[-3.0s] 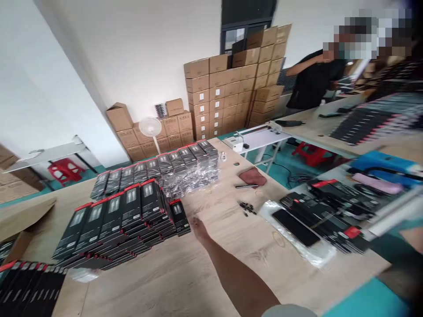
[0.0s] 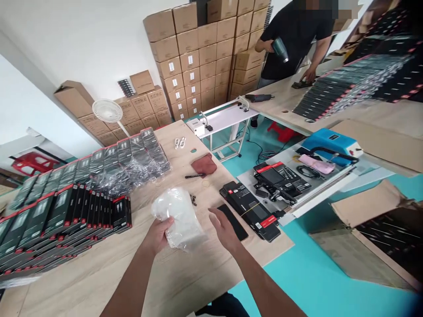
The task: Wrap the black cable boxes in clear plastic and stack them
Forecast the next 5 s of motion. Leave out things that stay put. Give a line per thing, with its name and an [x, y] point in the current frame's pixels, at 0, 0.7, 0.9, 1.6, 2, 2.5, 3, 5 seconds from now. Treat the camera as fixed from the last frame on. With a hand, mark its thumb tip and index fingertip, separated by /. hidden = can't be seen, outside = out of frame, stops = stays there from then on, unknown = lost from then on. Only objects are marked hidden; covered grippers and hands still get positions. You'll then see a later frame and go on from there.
black smartphone: [233, 222] [233, 222] [233, 222] [233, 222] [233, 222] [227, 220] [193, 194] [174, 191]
stack of clear plastic bags: [178, 219] [150, 227] [151, 214] [165, 200] [163, 200] [163, 202] [166, 203] [164, 207]
right hand: [211, 215]/[208, 211] [159, 225]/[159, 219] [159, 214]/[158, 208] [172, 200]/[173, 193] [187, 203]/[191, 196] [226, 230]/[233, 215] [196, 202]/[193, 185] unknown

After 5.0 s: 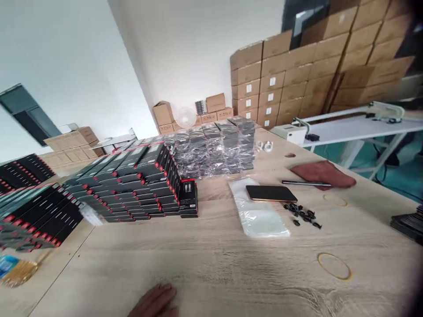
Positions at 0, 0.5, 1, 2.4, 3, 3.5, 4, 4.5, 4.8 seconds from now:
black cable box with red top: [188, 194] [188, 194] [188, 194] [194, 259] [194, 239] [199, 287] [200, 287] [198, 299] [195, 292]
clear plastic sleeve: hidden hidden hidden hidden hidden hidden [256, 198] [186, 250] [186, 237]

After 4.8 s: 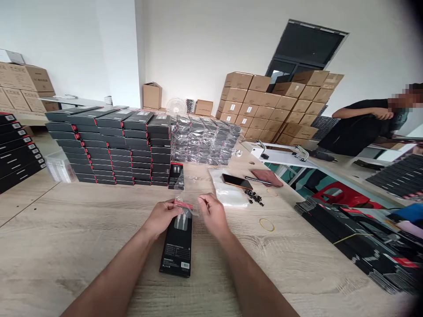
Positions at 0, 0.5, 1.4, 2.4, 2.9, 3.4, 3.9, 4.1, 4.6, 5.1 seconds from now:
black cable box with red top: [178, 240] [180, 240] [180, 240] [177, 255] [179, 246] [181, 238] [183, 236] [183, 228] [189, 211] [189, 209]
clear plastic sleeve: [188, 194] [190, 200] [187, 200] [193, 205] [194, 200] [195, 195] [194, 191] [192, 184] [196, 182] [193, 185]
left hand: [186, 210]/[189, 212] [188, 210]/[184, 216] [184, 210]/[185, 216] [190, 229]/[189, 214] [190, 218]/[192, 205] [187, 210]/[185, 197] [186, 207]/[183, 196] [185, 202]/[182, 192] [186, 205]/[184, 199] [186, 212]/[185, 203]
right hand: [199, 199]/[195, 201] [196, 209]/[194, 201] [197, 204]/[190, 197] [197, 206]/[192, 205] [201, 205]/[192, 201] [202, 203]/[203, 205] [203, 204]/[201, 207] [201, 200]/[200, 202] [199, 207]/[198, 194] [195, 216]/[190, 206]

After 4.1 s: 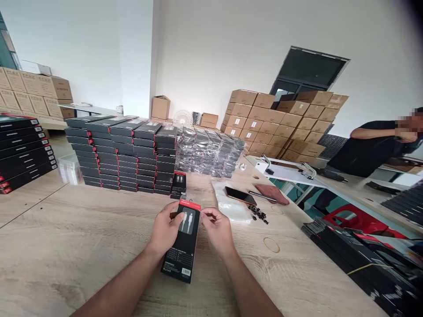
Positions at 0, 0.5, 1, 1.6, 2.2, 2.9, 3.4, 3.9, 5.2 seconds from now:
black cable box with red top: [182, 240] [190, 222] [189, 220] [205, 214] [209, 216] [187, 211] [7, 253] stops
black cable box with red top: [178, 185] [178, 185] [178, 185] [178, 185] [178, 185] [178, 185] [178, 185] [178, 185] [205, 198]
clear plastic sleeve: [194, 195] [198, 193] [195, 196] [205, 213] [207, 226] [185, 224] outside [1, 257] [1, 257]
left hand: [186, 213]/[184, 202] [187, 215]/[186, 209] [186, 223]/[186, 214] [192, 226]/[189, 215] [205, 247]/[204, 225] [181, 255]/[179, 245] outside unknown
right hand: [202, 212]/[200, 214] [199, 218]/[199, 205] [195, 228]/[191, 218] [212, 207]/[208, 204] [220, 203]/[217, 204] [208, 209]/[202, 209] [196, 220]/[192, 213] [197, 223]/[194, 217] [223, 203]/[207, 196]

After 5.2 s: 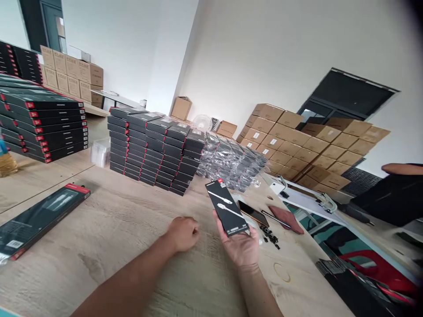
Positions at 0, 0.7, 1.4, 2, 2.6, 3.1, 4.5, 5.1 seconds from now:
black cable box with red top: [227, 208] [225, 217] [195, 232] [198, 239] [195, 254] [196, 253] [191, 256] [194, 252]
clear plastic sleeve: hidden hidden hidden [257, 189] [204, 221] [208, 219] [211, 215] [210, 211]
left hand: [201, 229]/[198, 234] [260, 271]/[257, 294] [200, 217]/[195, 201] [204, 223]/[206, 208] [205, 225]/[203, 231] [207, 228]/[202, 230] [205, 235]/[206, 218] [202, 226]/[205, 216]
right hand: [246, 218]/[228, 206] [230, 233]/[216, 223] [246, 217]/[247, 219] [258, 185]/[255, 185] [215, 221]/[214, 221] [218, 224]/[215, 225] [219, 228]/[209, 225] [219, 229]/[216, 231]

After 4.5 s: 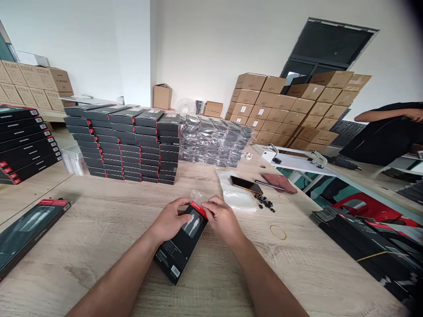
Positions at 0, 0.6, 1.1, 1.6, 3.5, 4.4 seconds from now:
black cable box with red top: [181, 241] [185, 237] [190, 220] [200, 208] outside [15, 219]
clear plastic sleeve: [198, 197] [197, 193] [199, 181] [204, 180] outside [6, 226]
left hand: [193, 217]/[194, 201] [190, 210]/[193, 199] [191, 199]/[188, 187] [185, 226]/[183, 220] outside [12, 240]/[8, 196]
right hand: [208, 207]/[197, 207] [209, 208]/[207, 211] [209, 197]/[210, 203] [202, 217]/[200, 201] [201, 206]/[198, 202] [202, 207]/[198, 204]

